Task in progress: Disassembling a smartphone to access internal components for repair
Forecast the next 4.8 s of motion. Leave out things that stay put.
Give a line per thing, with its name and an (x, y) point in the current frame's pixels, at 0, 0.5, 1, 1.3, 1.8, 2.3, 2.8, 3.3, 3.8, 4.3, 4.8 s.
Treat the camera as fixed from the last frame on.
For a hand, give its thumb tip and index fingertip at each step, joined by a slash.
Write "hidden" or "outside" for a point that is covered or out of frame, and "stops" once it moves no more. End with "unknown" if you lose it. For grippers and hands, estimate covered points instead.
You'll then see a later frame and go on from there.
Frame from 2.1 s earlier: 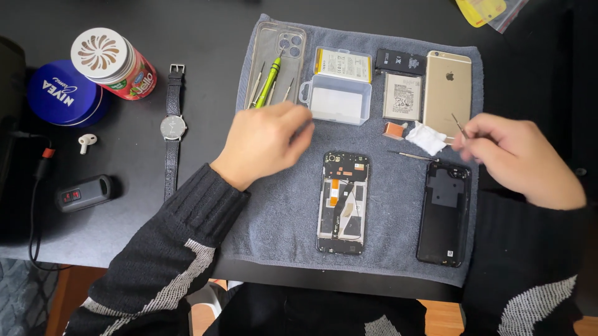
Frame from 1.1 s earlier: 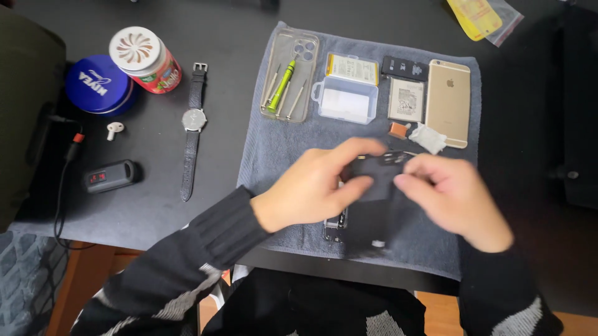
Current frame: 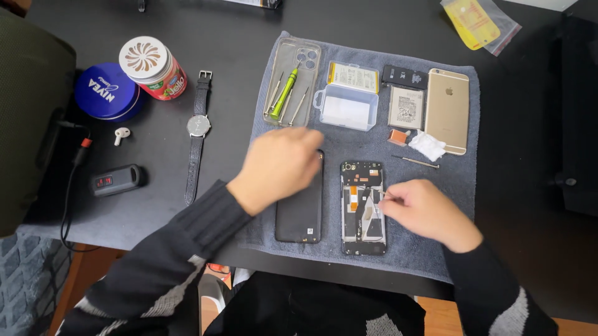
small black SIM tray: hidden hidden (399, 177) (380, 148) (347, 99) stops
thin silver screwdriver: (386, 196) hidden hidden hidden (399, 100) (405, 141) (395, 153) (402, 149) (409, 145) (455, 152) (419, 153)
left hand: (311, 156)/(309, 153) (347, 181)/(341, 166) (347, 180)/(339, 161) (349, 182)/(338, 160) (348, 181)/(339, 162) (349, 183)/(336, 163) (350, 184)/(340, 161) stops
right hand: (387, 207)/(388, 213) (391, 183)/(387, 170) (396, 182)/(393, 174) (418, 157)/(457, 171) (399, 105)/(395, 106) (408, 136)/(404, 143) (403, 148)/(396, 155) (391, 143)/(387, 147) (406, 141)/(398, 139) (456, 151)/(452, 141) (423, 159)/(416, 156)

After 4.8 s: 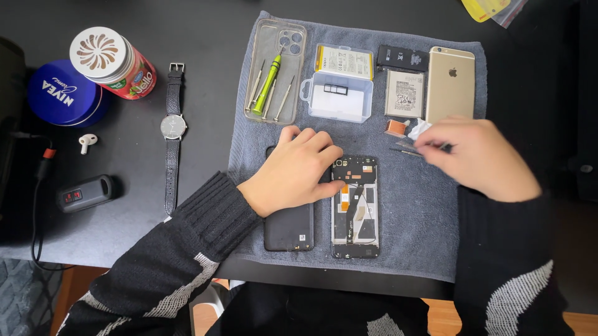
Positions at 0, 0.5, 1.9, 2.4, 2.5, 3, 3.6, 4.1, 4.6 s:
thin silver screwdriver: (418, 147) (401, 139) stops
thin dark-tipped screwdriver: (411, 153) (417, 156) (388, 156) (389, 156) (389, 155) (389, 155) (387, 155) (389, 155) (391, 153)
right hand: (422, 153)/(415, 150) (411, 161)/(413, 165) (390, 147)/(387, 150) (397, 151)/(380, 143) (391, 151)/(381, 144) (396, 151)/(388, 155) (391, 148)/(386, 150) (400, 152)/(384, 147) (401, 148)/(388, 144)

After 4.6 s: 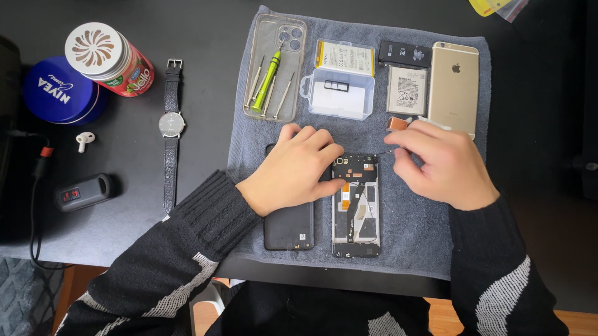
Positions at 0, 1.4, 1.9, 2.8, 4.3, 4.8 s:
thin dark-tipped screwdriver: (392, 151) (410, 149) (390, 169) (390, 177) (379, 169) (371, 175)
right hand: (403, 146)/(389, 142) (428, 142)/(413, 151) (402, 162)/(396, 174) (397, 169)/(401, 185) (392, 154)/(379, 167) (383, 162)/(377, 176)

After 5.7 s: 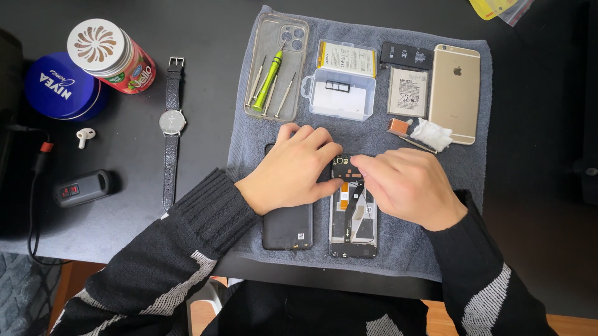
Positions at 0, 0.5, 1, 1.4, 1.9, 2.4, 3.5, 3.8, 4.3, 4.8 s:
right hand: (371, 167)/(354, 163) (368, 170)/(352, 167) (364, 172)/(352, 168) (360, 173)/(356, 169) (367, 171)/(356, 172) (370, 170)/(359, 172) (374, 168)/(356, 169) (376, 169)/(359, 170) (372, 162)/(359, 166) (374, 167)/(358, 167)

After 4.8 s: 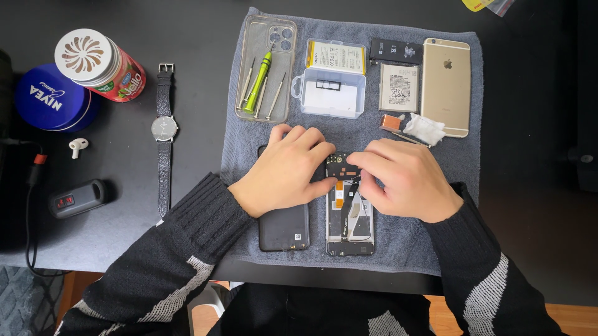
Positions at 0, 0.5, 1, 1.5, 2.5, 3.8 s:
thin dark-tipped screwdriver: (359, 174) (357, 172) (359, 172) (364, 165) (371, 159) (362, 167)
left hand: (330, 181)/(326, 157) (330, 182)/(326, 156) (330, 181)/(326, 157) (331, 181)/(327, 156) (344, 180)/(336, 156) (326, 182)/(321, 156)
right hand: (367, 165)/(351, 165) (365, 161)/(353, 164) (365, 164)/(350, 165) (371, 161)/(356, 158) (373, 153)/(365, 151) (362, 155)/(350, 155)

